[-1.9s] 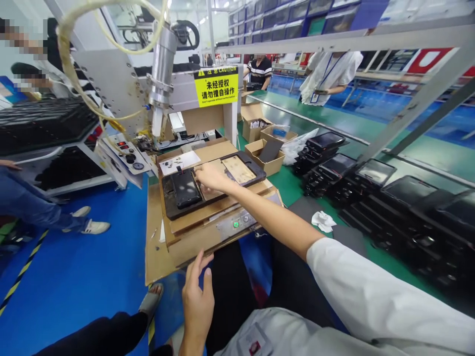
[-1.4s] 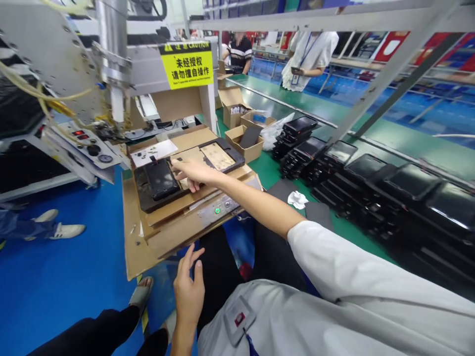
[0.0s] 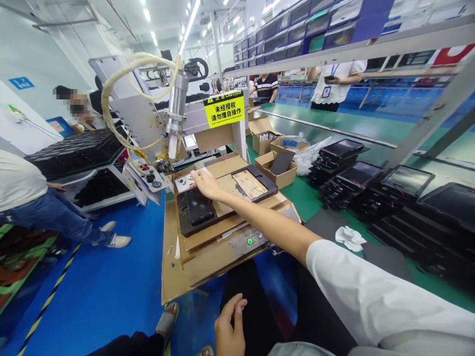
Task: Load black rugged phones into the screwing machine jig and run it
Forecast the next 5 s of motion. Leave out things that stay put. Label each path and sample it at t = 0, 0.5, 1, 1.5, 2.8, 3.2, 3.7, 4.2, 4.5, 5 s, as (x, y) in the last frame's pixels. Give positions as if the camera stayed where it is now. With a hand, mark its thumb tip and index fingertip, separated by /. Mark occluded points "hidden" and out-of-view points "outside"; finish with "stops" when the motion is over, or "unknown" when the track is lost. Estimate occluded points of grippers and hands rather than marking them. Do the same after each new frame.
black rugged phone: hidden hidden hidden hidden hidden hidden hidden hidden (428, 330) (349, 284)
black foam sheet: (386, 261) (386, 261) (386, 261) (393, 273) hidden hidden hidden hidden outside (353, 344)
black foam sheet: hidden hidden hidden hidden hidden hidden hidden hidden outside (394, 322)
left hand: (239, 305)/(241, 296) (249, 310)/(250, 301) (268, 323)/(265, 312) (342, 294)/(344, 286) unknown
right hand: (191, 173)/(193, 183) (258, 225)/(250, 225) (270, 274)/(269, 265) (396, 275)/(416, 274) unknown

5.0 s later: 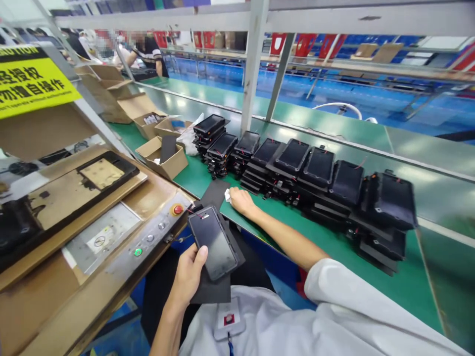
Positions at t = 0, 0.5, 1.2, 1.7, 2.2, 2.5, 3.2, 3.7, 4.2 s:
black rugged phone: (13, 223) (13, 223) (13, 223) (13, 223) (13, 223) (13, 223) (13, 223) (13, 223) (4, 255)
black rugged phone: (212, 242) (219, 251) (215, 251) (219, 242) (231, 228) (240, 225) (250, 210) (241, 210) (241, 210)
black foam sheet: (214, 289) (212, 294) (207, 297) (215, 284) (226, 262) (233, 259) (207, 275) (159, 317) hidden
black foam sheet: (236, 252) (238, 260) hidden hidden hidden hidden (255, 230) hidden hidden
left hand: (205, 245)/(212, 236) (212, 250)/(220, 245) (209, 253)/(216, 244) (214, 244)/(218, 234) (229, 230)/(231, 222) (237, 225)/(241, 222) (198, 264)/(183, 245) (144, 311)/(154, 288) unknown
right hand: (233, 194)/(231, 194) (203, 218)/(206, 215) (214, 244)/(207, 236) (231, 232)/(230, 223) (237, 220)/(234, 213) (243, 218)/(243, 212) (249, 203)/(253, 198) (113, 226)/(117, 213) outside

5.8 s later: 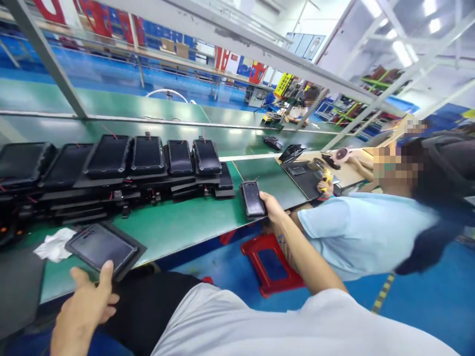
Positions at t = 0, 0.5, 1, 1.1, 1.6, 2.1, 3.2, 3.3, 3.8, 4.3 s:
black rugged phone: hidden (97, 272) (55, 313) (30, 335) hidden hidden hidden hidden hidden hidden
black foam sheet: (251, 218) (244, 206) (244, 206) (244, 206) hidden hidden hidden hidden hidden hidden
black foam sheet: hidden (127, 277) (101, 326) (89, 338) hidden hidden hidden hidden hidden outside
right hand: (254, 192)/(252, 196) (255, 180)/(254, 187) (42, 288)/(67, 278) outside/(25, 301) unknown

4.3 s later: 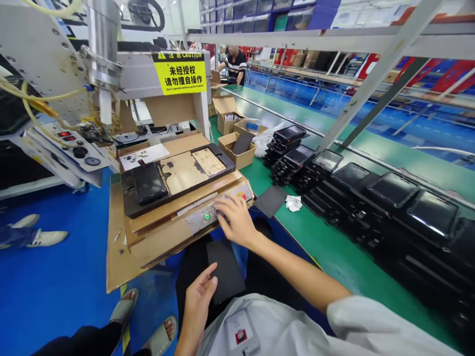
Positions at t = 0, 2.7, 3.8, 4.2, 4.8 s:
black rugged phone: hidden outside (353, 269) (343, 264) (345, 264)
black foam sheet: (225, 269) hidden (335, 227) stops
black foam sheet: hidden outside (328, 307) (321, 302) (321, 302)
right hand: (216, 215)/(209, 202) outside (344, 258)/(338, 252) (331, 269)/(325, 256) (353, 259)/(346, 233)

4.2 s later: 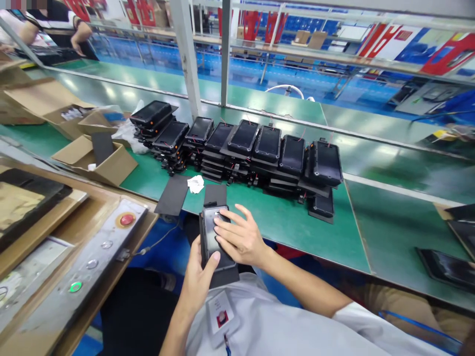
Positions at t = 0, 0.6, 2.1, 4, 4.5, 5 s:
black rugged phone: (218, 239) (216, 240) (218, 205) (204, 207) stops
black foam sheet: (216, 197) (216, 195) (179, 230) (128, 326) outside outside
black foam sheet: (225, 277) (223, 279) (222, 229) hidden hidden hidden
left hand: (216, 251)/(208, 232) (212, 250)/(203, 232) (186, 244)/(176, 238) (113, 338)/(127, 316) outside outside
right hand: (222, 242)/(211, 236) (231, 222)/(216, 205) (218, 205)/(223, 195) (182, 238)/(181, 235) outside outside

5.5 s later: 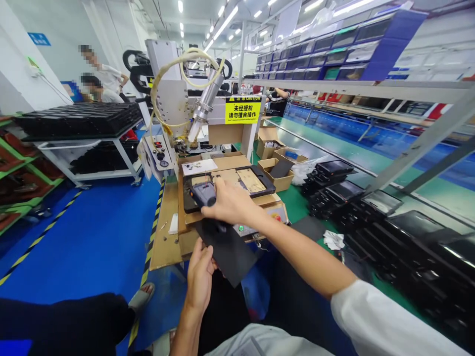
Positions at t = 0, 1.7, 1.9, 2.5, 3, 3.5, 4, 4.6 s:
black rugged phone: (356, 265) (375, 289) (387, 302) (332, 269) (212, 184) (207, 187) stops
black foam sheet: hidden (364, 316) (358, 277) (302, 266) (265, 279) (253, 277) (252, 277) (258, 281)
left hand: (212, 245)/(208, 231) (372, 301)/(340, 266) (373, 310)/(364, 303) (307, 280)/(308, 276) (257, 284)/(262, 283) (244, 281)/(249, 281) (243, 281)/(248, 281) (249, 285)/(253, 285)

